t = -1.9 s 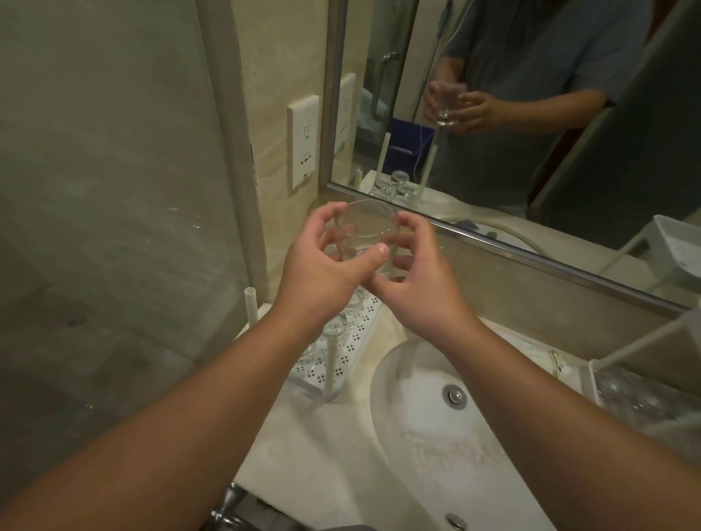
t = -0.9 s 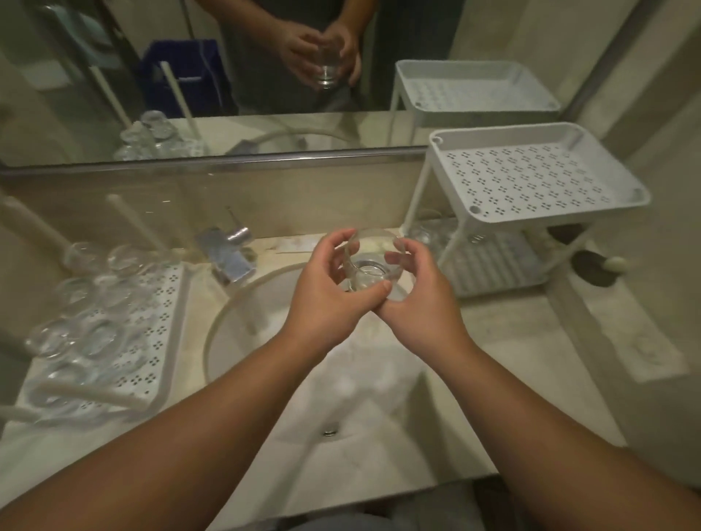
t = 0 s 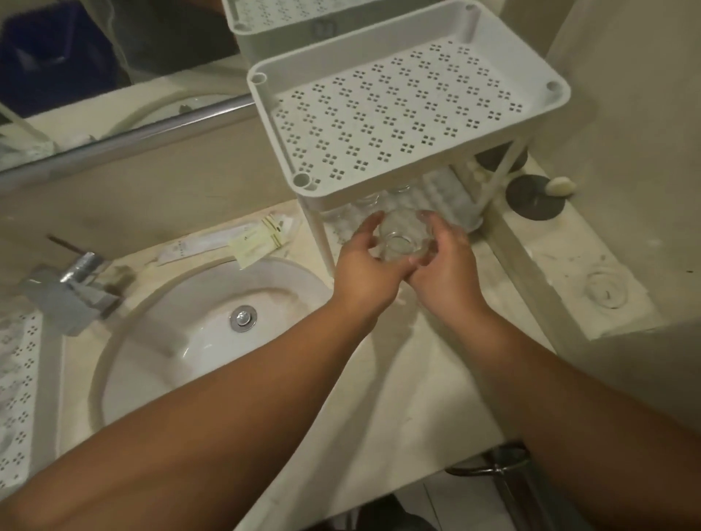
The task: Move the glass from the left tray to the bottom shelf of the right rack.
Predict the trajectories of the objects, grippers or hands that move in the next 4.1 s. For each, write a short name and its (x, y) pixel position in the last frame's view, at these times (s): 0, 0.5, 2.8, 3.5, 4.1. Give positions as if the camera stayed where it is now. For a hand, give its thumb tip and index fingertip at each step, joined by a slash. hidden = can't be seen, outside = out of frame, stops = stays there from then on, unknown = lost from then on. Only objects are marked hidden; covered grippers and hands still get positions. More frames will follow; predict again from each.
clear drinking glass: (402, 237) (421, 205) (434, 183) stops
left hand: (427, 257)/(382, 209) (434, 221)/(403, 186) (441, 216)/(425, 194) (285, 320)/(292, 298) outside
right hand: (399, 265)/(417, 213) (430, 225)/(443, 186) (437, 229)/(443, 198) (324, 328)/(317, 305) outside

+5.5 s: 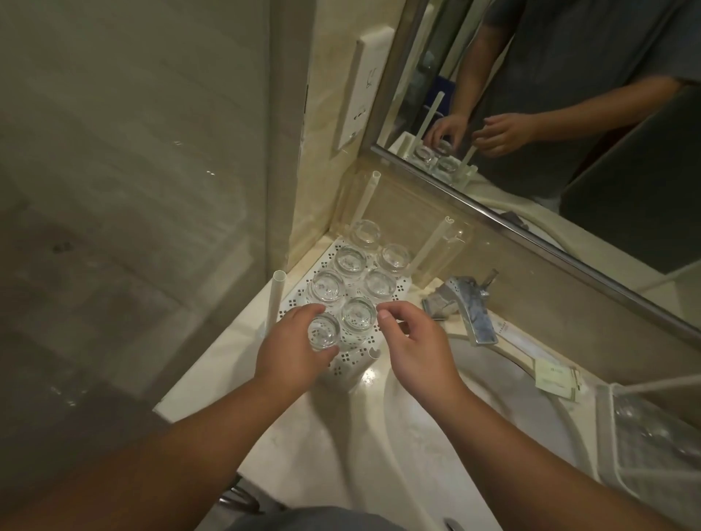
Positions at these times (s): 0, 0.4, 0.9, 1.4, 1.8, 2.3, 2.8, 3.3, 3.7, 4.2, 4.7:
clear drinking glass: (322, 332) (329, 315) (411, 265) (456, 279) (478, 283) (482, 306) (560, 388) outside outside outside (682, 478)
left hand: (338, 346)/(324, 307) (347, 329)/(332, 290) (450, 278)/(423, 201) (496, 302)/(485, 205) (463, 328)/(447, 221) (467, 373)/(457, 288) (535, 433)/(540, 330) (665, 520)/outside outside outside outside
right hand: (381, 311)/(374, 309) (388, 312)/(382, 312) (439, 260)/(397, 272) (504, 263)/(424, 263) (565, 277)/(486, 254) (475, 350)/(502, 259) (559, 430)/(607, 343) outside outside outside (673, 483)/outside

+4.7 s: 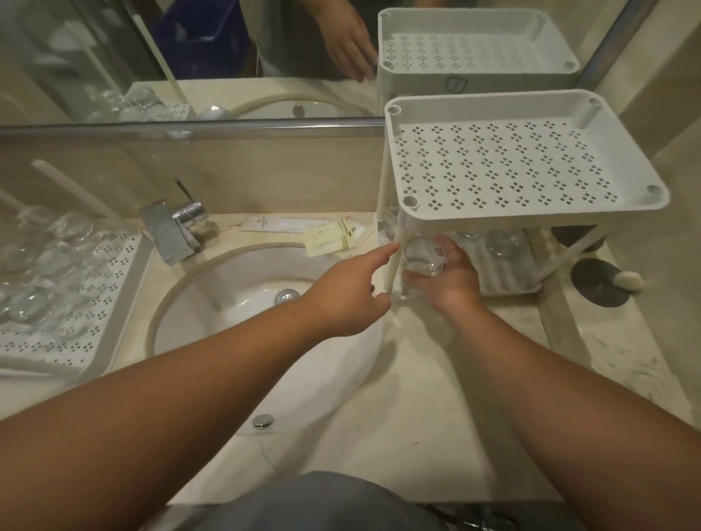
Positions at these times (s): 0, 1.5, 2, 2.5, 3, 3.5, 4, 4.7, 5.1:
clear drinking glass: (424, 258) (409, 248) (407, 249) (398, 252) stops
clear drinking glass: (33, 307) (33, 307) (33, 307) (33, 307) (33, 307) (33, 307) (33, 307) (30, 311) (15, 305)
left hand: (386, 292)/(396, 238) (398, 299)/(396, 237) (393, 298)/(393, 238) (349, 307)/(344, 252) (186, 359)/(181, 312) outside outside outside outside
right hand: (403, 270)/(434, 233) (391, 258)/(413, 232) (390, 264)/(407, 237) (397, 285)/(428, 252) (263, 333)/(274, 296) (54, 343)/(52, 282) outside (26, 336)/(20, 296) (3, 330)/(2, 289)

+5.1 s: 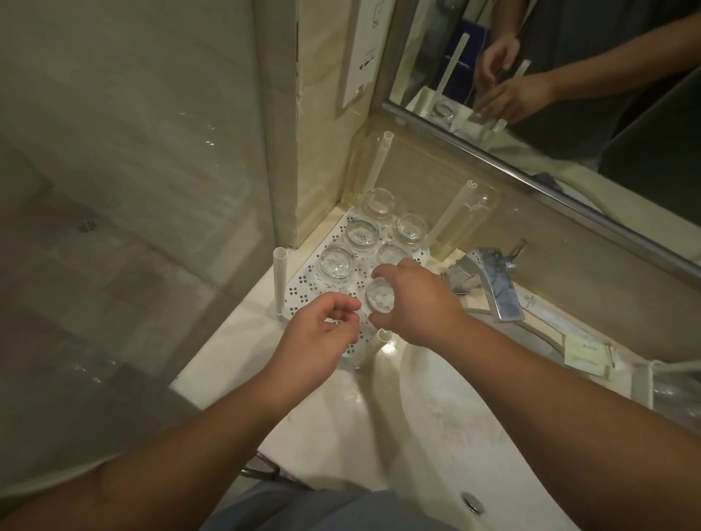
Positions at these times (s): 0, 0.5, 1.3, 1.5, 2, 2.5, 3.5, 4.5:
clear drinking glass: (381, 296) (388, 251) (355, 258) (364, 247) (455, 264) (602, 378) outside outside
left hand: (355, 326)/(363, 306) (356, 271)/(373, 301) (331, 200)/(395, 259) (342, 182)/(377, 226) (501, 322)/(458, 216) (658, 458)/(634, 341) outside outside
right hand: (367, 314)/(371, 271) (375, 274)/(382, 214) (351, 311)/(340, 243) (338, 311)/(362, 224) (407, 322)/(497, 216) (551, 415)/(636, 340) outside outside

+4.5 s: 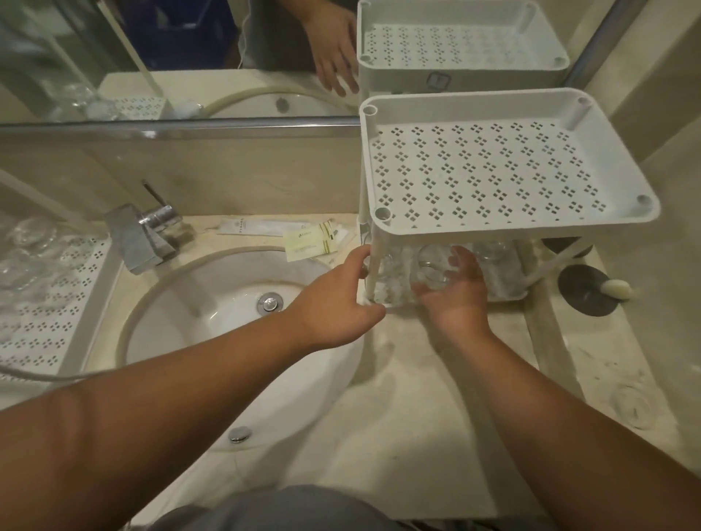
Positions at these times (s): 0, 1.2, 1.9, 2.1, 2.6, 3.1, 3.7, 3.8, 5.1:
clear drinking glass: (437, 266) (422, 258) stops
left hand: (382, 304)/(378, 245) (384, 304)/(379, 239) (381, 304)/(375, 239) (374, 309)/(366, 249) (267, 337)/(265, 290) outside outside outside outside
right hand: (410, 282)/(450, 247) (404, 274)/(435, 244) (409, 272)/(448, 240) (411, 282)/(448, 249) (323, 347)/(342, 318) (70, 321)/(86, 277) outside outside outside

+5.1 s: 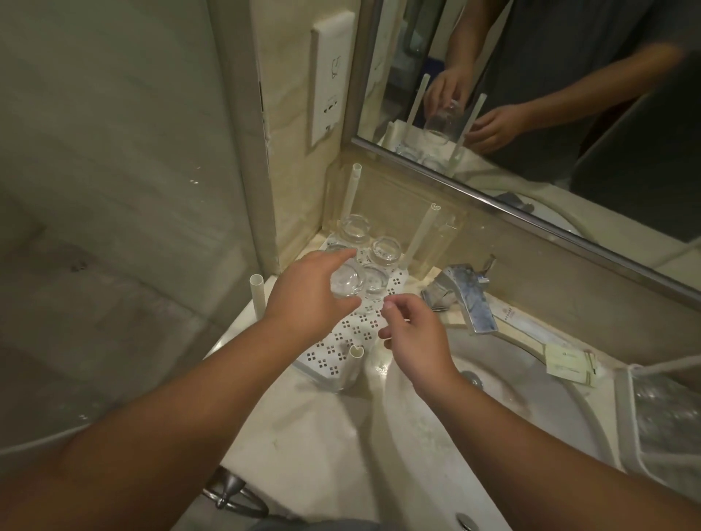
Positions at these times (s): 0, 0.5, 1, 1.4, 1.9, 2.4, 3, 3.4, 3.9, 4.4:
clear drinking glass: (347, 280) (400, 278) (410, 283) (440, 278) (460, 298) (567, 381) outside outside outside outside
left hand: (359, 298)/(353, 246) (431, 304)/(424, 229) (426, 327)/(420, 223) (456, 330)/(422, 224) (481, 349)/(458, 282) (590, 453)/(582, 361) outside outside outside outside
right hand: (387, 303)/(381, 302) (435, 270)/(380, 267) (439, 273)/(421, 262) (420, 296)/(474, 219) (426, 332)/(489, 247) (555, 415)/(596, 351) outside outside outside outside

